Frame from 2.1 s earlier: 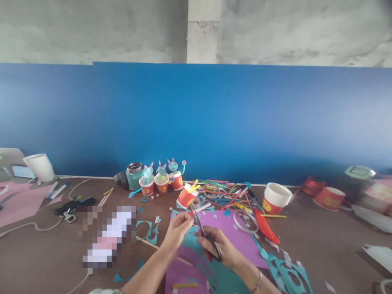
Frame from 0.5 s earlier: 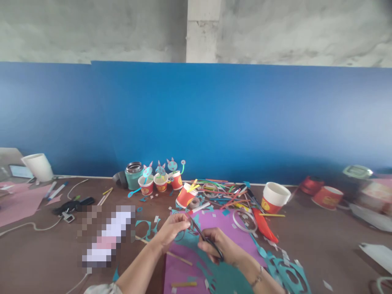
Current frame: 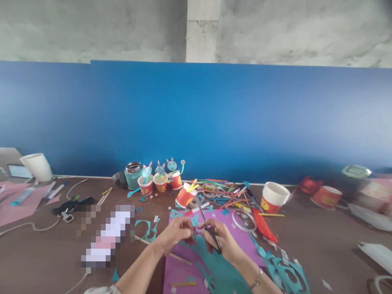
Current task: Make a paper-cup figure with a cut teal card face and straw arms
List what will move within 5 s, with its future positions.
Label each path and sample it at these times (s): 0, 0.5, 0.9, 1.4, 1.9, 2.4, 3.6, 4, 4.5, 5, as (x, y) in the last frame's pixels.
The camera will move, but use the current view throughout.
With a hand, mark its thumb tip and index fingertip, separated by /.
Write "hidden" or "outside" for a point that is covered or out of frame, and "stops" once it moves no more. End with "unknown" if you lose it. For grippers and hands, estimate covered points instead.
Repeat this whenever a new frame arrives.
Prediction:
black-handled scissors: (206, 225) (208, 224) (205, 228) (202, 231) (202, 232) (202, 232) (202, 236) (213, 224) (206, 225) (206, 226)
tiny pink-purple paper piece: (197, 231) (200, 226) (196, 221) (193, 218) (193, 216) (192, 216) (188, 218) (180, 211) hidden hidden
left hand: (196, 234)/(192, 233) (203, 230)/(196, 232) (197, 220)/(191, 225) (194, 218)/(188, 223) (194, 218)/(188, 222) (193, 218)/(187, 221) (191, 222)/(184, 225) (180, 212)/(178, 216) (185, 225)/(186, 227) (178, 219)/(177, 207)
right hand: (198, 232)/(199, 233) (201, 227)/(204, 232) (196, 234)/(199, 236) (194, 239)/(197, 243) (195, 237)/(199, 243) (195, 237)/(200, 245) (197, 243)/(200, 248) (204, 225)/(208, 221) (205, 233)/(204, 226) (204, 234)/(205, 226)

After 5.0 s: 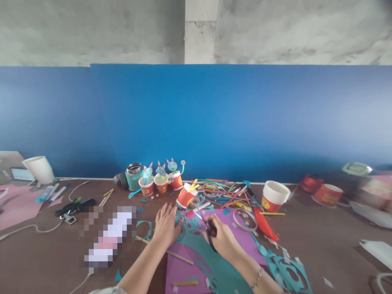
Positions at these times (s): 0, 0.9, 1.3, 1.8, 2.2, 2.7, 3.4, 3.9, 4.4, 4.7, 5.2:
black-handled scissors: (207, 225) (206, 224) (207, 225) (206, 225) (209, 226) (204, 231) (203, 239) (204, 234) (210, 224) stops
small teal card piece with drawn flower: hidden hidden hidden hidden (183, 203) (197, 211) (191, 220) (181, 205) (199, 209) stops
left hand: (179, 219)/(178, 207) (176, 221)/(171, 217) (177, 221)/(172, 211) (175, 215)/(174, 215) (177, 206)/(174, 210) (193, 213)/(186, 218) (191, 217)/(190, 222) (182, 207)/(179, 211) (202, 213)/(198, 220) stops
right hand: (205, 234)/(206, 226) (205, 233)/(205, 225) (205, 233)/(205, 225) (204, 232)/(205, 225) (201, 230)/(203, 226) (196, 238)/(197, 238) (206, 248)/(205, 253) (203, 242)/(203, 244) (200, 228)/(203, 231) stops

